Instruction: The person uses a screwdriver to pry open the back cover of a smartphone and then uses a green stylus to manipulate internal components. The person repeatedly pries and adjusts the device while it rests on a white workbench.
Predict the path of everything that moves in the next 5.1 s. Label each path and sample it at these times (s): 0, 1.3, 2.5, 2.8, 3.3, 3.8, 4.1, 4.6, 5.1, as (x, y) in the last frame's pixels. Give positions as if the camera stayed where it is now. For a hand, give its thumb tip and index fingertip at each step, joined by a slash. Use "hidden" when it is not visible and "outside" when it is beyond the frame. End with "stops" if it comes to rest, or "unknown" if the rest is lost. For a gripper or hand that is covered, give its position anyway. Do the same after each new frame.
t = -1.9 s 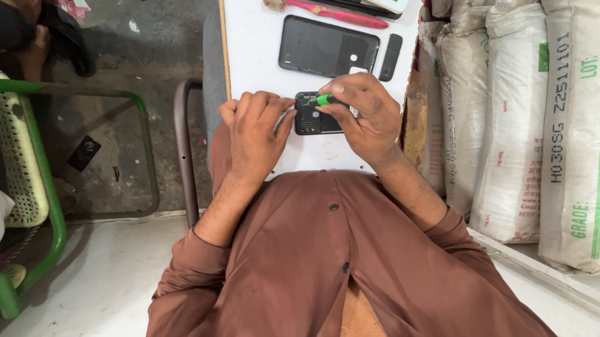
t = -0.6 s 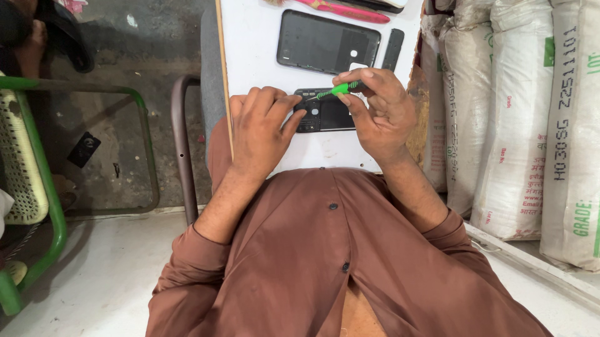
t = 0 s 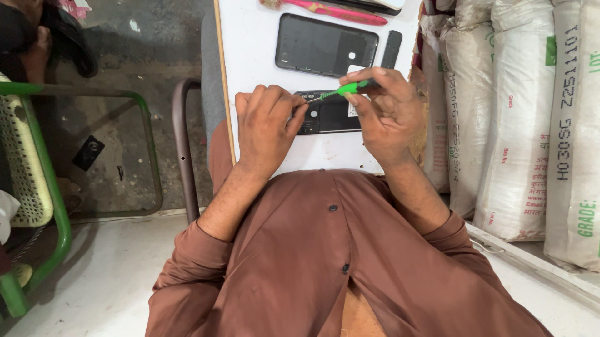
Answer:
green and black screwdriver: (348, 89) (401, 92) (347, 119) (350, 117) (351, 116) (384, 106) (393, 101) (421, 94) (420, 94)
left hand: (305, 106)/(301, 103) (306, 83)/(305, 74) (307, 139)/(297, 92) (308, 138)/(297, 92) (309, 138)/(298, 95) (331, 125)/(324, 106) (336, 111)/(332, 105) (318, 76)/(319, 69) (317, 76)/(321, 64)
right hand: (351, 98)/(375, 70) (404, 96)/(436, 67) (344, 125)/(367, 108) (347, 123)/(372, 106) (351, 123)/(375, 104) (384, 111)/(426, 89) (394, 107)/(440, 84) (422, 98)/(465, 79) (421, 98)/(464, 81)

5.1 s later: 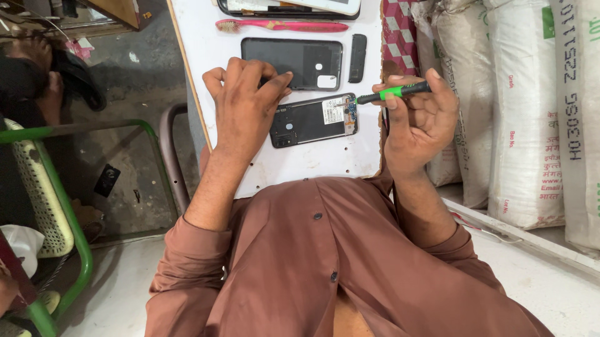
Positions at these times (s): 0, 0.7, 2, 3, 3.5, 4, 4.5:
green and black screwdriver: (390, 93) (374, 101) (342, 124) (381, 110) (333, 138) stops
left hand: (287, 88)/(288, 76) (261, 128)/(241, 106) (285, 148)/(255, 100) (284, 151)/(258, 94) (282, 149)/(266, 96) (280, 149)/(268, 100) (277, 145)/(260, 91)
right hand: (393, 97)/(431, 75) (374, 105)/(409, 78) (344, 129)/(367, 105) (391, 95)/(406, 70) (319, 131)/(308, 111) stops

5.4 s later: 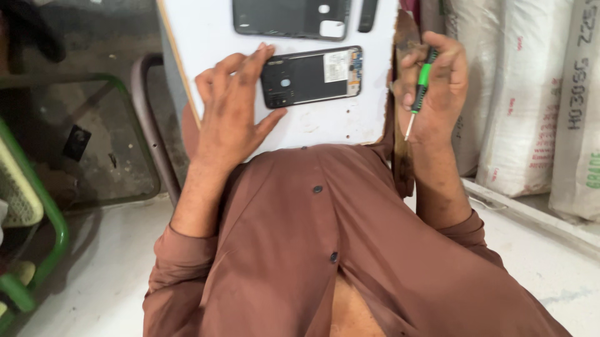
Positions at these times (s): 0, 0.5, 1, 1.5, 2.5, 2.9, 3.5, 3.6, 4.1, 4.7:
green and black screwdriver: (424, 76) (399, 82) (373, 56) (374, 55) (380, 93) (383, 54) (361, 57) (362, 56) (363, 68) (364, 107)
left hand: (285, 114)/(265, 49) (287, 117)/(269, 58) (288, 120)/(276, 71) (282, 119)/(275, 61) (283, 121)/(268, 55) (286, 121)/(269, 60) (285, 123)/(265, 54) (283, 124)/(261, 55) (271, 124)/(246, 65) (209, 96)/(198, 92)
right hand: (442, 57)/(426, 44) (371, 79)/(378, 54) (337, 124)/(353, 51) (335, 117)/(356, 52) (344, 97)/(363, 45) (363, 60)/(408, 13) (341, 57)/(354, 32) (342, 57)/(355, 30) (348, 71)/(365, 44) (351, 111)/(362, 94)

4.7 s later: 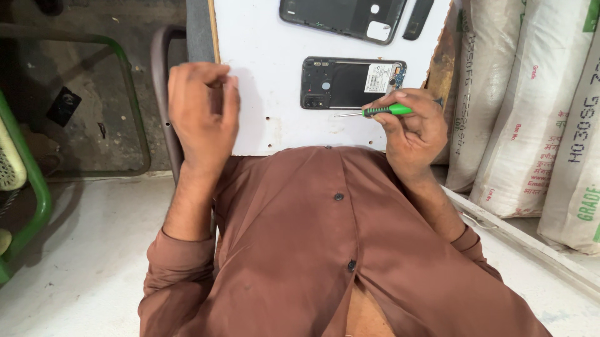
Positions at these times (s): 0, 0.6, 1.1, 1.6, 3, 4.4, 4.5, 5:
green and black screwdriver: (397, 110) (391, 112) (396, 107) (421, 117) (386, 133) (383, 142) (383, 142) (389, 129)
black smartphone with exposed internals: (352, 84) (352, 84) (352, 84) (351, 91) (335, 103) (336, 105) (337, 105) (334, 91)
left hand: (235, 78)/(226, 72) (220, 72)/(214, 68) (303, 118)/(292, 55) (309, 120)/(311, 65) (325, 89)/(305, 54) (325, 93)/(311, 54) (325, 94)/(310, 54) (332, 83)/(320, 29)
right hand: (382, 112)/(397, 97) (390, 112)/(399, 110) (374, 110)/(397, 96) (395, 99)/(413, 98) (355, 129)/(376, 120) (354, 137)/(375, 128) (354, 137)/(375, 129) (359, 124)/(377, 119)

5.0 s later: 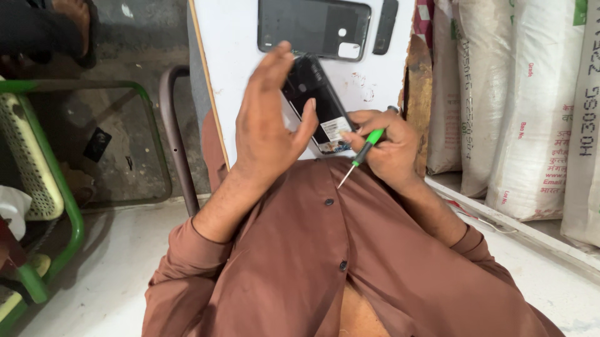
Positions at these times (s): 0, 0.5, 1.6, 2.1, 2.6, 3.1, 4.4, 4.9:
green and black screwdriver: (374, 138) (387, 132) (382, 143) (394, 148) (387, 155) (385, 164) (384, 145) (392, 145)
black smartphone with exposed internals: (318, 107) (291, 106) (298, 136) (298, 134) (298, 140) (301, 142) (305, 142) (315, 141)
left hand: (308, 100)/(285, 56) (283, 98)/(285, 70) (312, 140)/(323, 98) (314, 164)/(329, 103) (319, 162)/(327, 109) (317, 166)/(331, 107) (325, 168)/(340, 101) (317, 148)/(310, 136)
right hand: (346, 135)/(361, 130) (364, 136)/(365, 122) (345, 144)/(340, 110) (355, 139)/(348, 129) (353, 153)/(344, 143) (352, 164)/(341, 143) (349, 141)/(346, 128) (359, 134)/(356, 116)

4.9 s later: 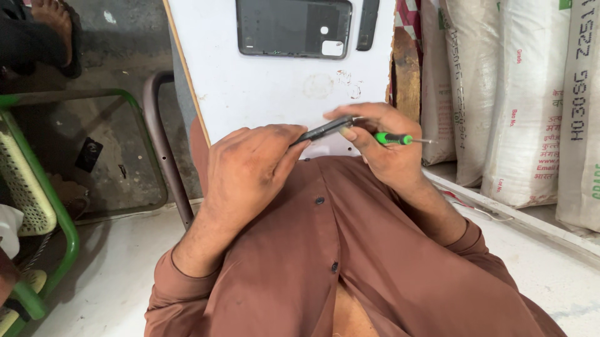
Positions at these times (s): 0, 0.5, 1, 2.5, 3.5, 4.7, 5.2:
green and black screwdriver: (383, 139) (375, 123) (378, 128) (371, 138) (364, 137) stops
black smartphone with exposed internals: (305, 139) (299, 124) (303, 123) (305, 122) stops
left hand: (305, 145)/(298, 134) (299, 136)/(297, 119) (305, 133)/(303, 128) (306, 135)/(306, 133) (307, 138)/(307, 130) (311, 135)/(308, 136) (312, 136)/(308, 138)
right hand: (349, 129)/(345, 110) (349, 119)/(336, 89) (352, 124)/(340, 77) (346, 134)/(343, 79) (332, 133)/(336, 81) (335, 132)/(335, 75) (332, 133)/(335, 76)

